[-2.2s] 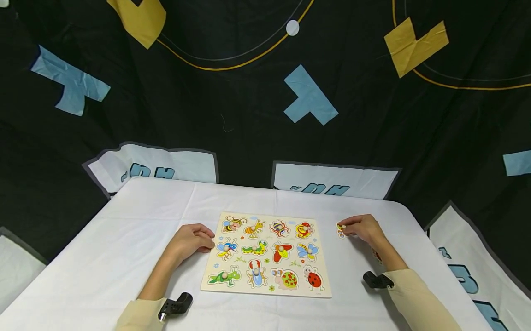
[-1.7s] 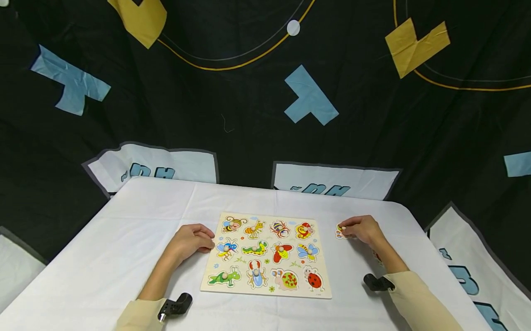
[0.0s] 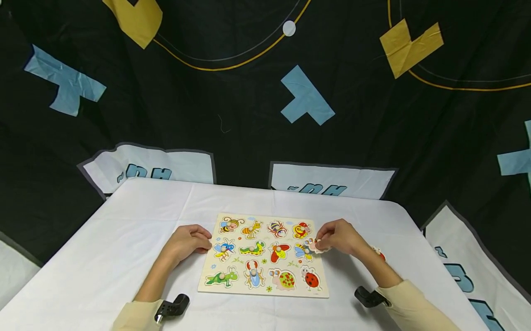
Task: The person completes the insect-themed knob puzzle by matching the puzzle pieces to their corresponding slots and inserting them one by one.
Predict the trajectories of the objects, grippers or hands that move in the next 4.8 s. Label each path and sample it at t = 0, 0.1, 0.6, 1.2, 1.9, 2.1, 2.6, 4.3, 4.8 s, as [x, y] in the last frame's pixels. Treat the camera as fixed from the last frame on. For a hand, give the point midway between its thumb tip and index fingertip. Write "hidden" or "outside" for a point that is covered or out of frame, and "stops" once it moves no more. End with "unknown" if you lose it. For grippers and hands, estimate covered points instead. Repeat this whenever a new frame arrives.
snail puzzle piece: [318, 246] [315, 247] [304, 258] [291, 268] [283, 277] stops
right hand: [310, 242] [309, 244] [298, 254] [286, 265] [278, 275] [277, 276] [276, 278] [293, 265] [312, 251]

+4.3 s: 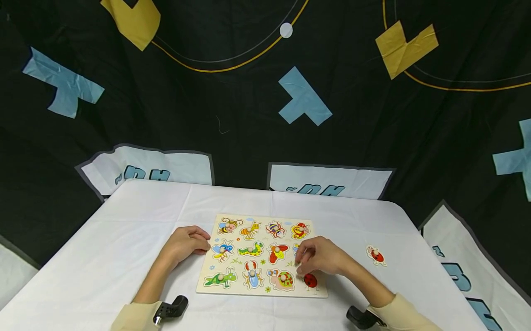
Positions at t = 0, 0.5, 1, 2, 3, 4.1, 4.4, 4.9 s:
right hand: [291, 265] [311, 251] [329, 244] [358, 241] [365, 251] [365, 252] [366, 251] [359, 250]

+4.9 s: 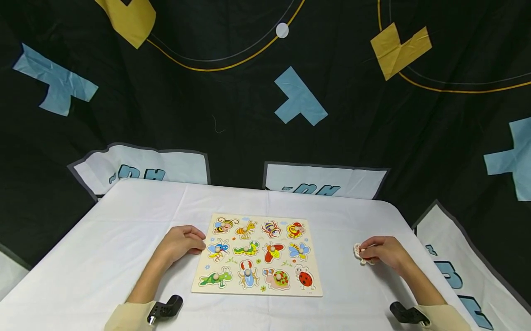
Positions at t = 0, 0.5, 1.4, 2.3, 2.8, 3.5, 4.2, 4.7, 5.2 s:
red ladybug puzzle piece: [364, 254] [351, 256] [330, 265] [311, 273] [307, 278] stops
right hand: [353, 250] [341, 252] [319, 261] [301, 270] [297, 274] stops

